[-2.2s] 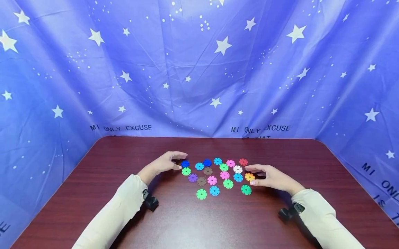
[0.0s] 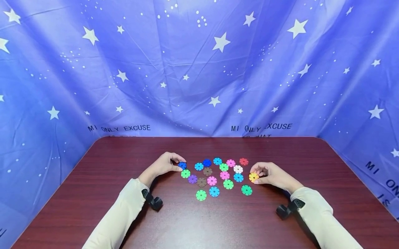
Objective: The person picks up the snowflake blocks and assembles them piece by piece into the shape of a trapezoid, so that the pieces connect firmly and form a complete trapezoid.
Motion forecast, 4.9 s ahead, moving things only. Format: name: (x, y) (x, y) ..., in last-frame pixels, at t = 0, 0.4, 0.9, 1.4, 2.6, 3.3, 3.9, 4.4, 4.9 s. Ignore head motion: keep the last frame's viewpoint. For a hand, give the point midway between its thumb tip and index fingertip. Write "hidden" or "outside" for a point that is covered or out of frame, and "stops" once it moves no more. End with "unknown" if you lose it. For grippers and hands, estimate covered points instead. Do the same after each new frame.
dark blue snowflake block: (183, 166) (181, 164) (180, 161) (182, 160) (206, 163) (209, 165) (211, 164) (213, 164) (213, 168)
orange snowflake block: (254, 177) (255, 174) (254, 170) (251, 167) (228, 163) (222, 164) (222, 164) (222, 164) (223, 167)
left hand: (186, 167) (186, 165) (183, 161) (185, 160) (208, 162) (213, 163) (214, 162) (215, 161) (216, 165)
right hand: (256, 179) (256, 175) (256, 171) (253, 167) (231, 163) (226, 164) (225, 164) (226, 166) (226, 169)

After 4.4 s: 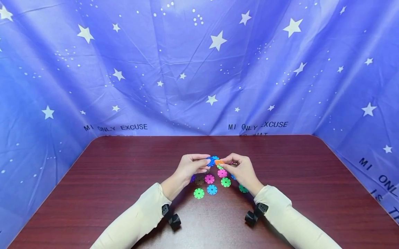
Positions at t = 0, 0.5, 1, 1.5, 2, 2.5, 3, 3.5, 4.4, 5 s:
dark blue snowflake block: (210, 163) (211, 166) (211, 165) (210, 163) (210, 163) (211, 166) (210, 165) (211, 165) (213, 167) (220, 163)
orange snowflake block: (219, 162) (220, 166) (219, 164) (219, 163) (219, 163) (219, 164) (219, 164) (220, 164) (221, 165) (228, 161)
left hand: (213, 160) (213, 163) (212, 162) (212, 161) (212, 161) (212, 163) (212, 161) (213, 161) (214, 164) (191, 166)

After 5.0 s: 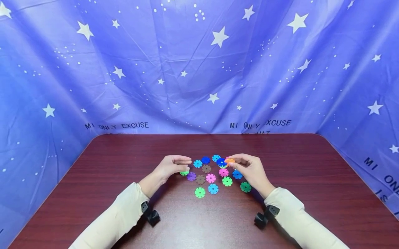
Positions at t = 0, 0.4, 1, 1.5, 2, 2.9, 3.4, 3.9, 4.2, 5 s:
orange snowflake block: (229, 160) (232, 160) (229, 160) (228, 159) (227, 158) (226, 160) (225, 161) (231, 164) (235, 165) (238, 165)
light green snowflake block: (184, 172) (185, 171) (182, 170) (180, 171) (197, 162) (210, 160) (211, 161) (215, 163) (218, 165) (220, 164)
left hand: (192, 165) (188, 170) (187, 172) (184, 172) (200, 161) (214, 159) (214, 161) (217, 163) (220, 165) (196, 173)
right hand: (232, 162) (234, 162) (231, 162) (231, 161) (230, 160) (229, 162) (228, 163) stops

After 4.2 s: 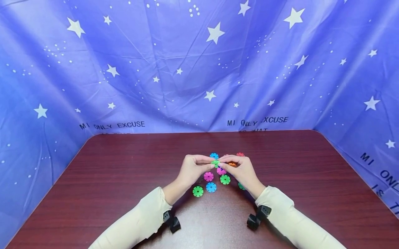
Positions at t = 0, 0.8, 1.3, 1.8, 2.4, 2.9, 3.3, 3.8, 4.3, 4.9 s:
orange snowflake block: (232, 164) (235, 163) (236, 164) (235, 164) (234, 164) (234, 164) (234, 165) (235, 166) (233, 168) (240, 165)
purple snowflake block: (189, 176) (189, 176) (188, 176) (186, 175) (192, 169) (204, 164) (209, 165) (210, 167) (209, 170) (215, 165)
left hand: (217, 164) (193, 172) (192, 177) (193, 178) (198, 170) (209, 161) (213, 161) (215, 163) (212, 168) (201, 174)

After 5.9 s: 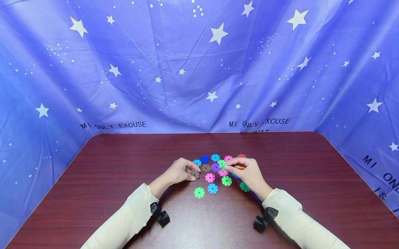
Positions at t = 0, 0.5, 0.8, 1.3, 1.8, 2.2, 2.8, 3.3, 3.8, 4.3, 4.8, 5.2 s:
brown snowflake block: (195, 174) (203, 165) (207, 163) (209, 163) (210, 162) (210, 162) (210, 163) (209, 163) (211, 163) stops
left hand: (201, 176) (203, 164) (209, 163) (211, 163) (213, 162) (213, 163) (214, 163) (212, 163) (202, 161) (200, 164) (199, 166) (198, 167)

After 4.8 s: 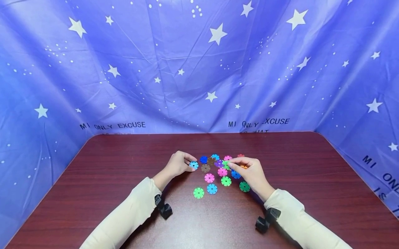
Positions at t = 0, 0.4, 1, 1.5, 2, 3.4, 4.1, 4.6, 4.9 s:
orange snowflake block: (244, 167) (243, 166) (245, 167) (247, 166) hidden (240, 188) hidden hidden hidden
purple snowflake block: (219, 163) (219, 163) (220, 161) (220, 159) (220, 160) (232, 168) hidden hidden hidden
brown snowflake block: (211, 161) (211, 160) (213, 157) (213, 155) (214, 156) (220, 166) (221, 166) (221, 169) (221, 170)
light blue snowflake block: (194, 165) (192, 167) (198, 162) (204, 160) (206, 159) (212, 168) (214, 168) stops
left hand: (198, 166) (197, 168) (202, 162) (207, 160) (209, 160) (216, 166) (216, 165) (216, 168) (216, 169)
right hand: (232, 164) (231, 164) (233, 162) (233, 161) (232, 162) (224, 168) (226, 168) (225, 171) (225, 172)

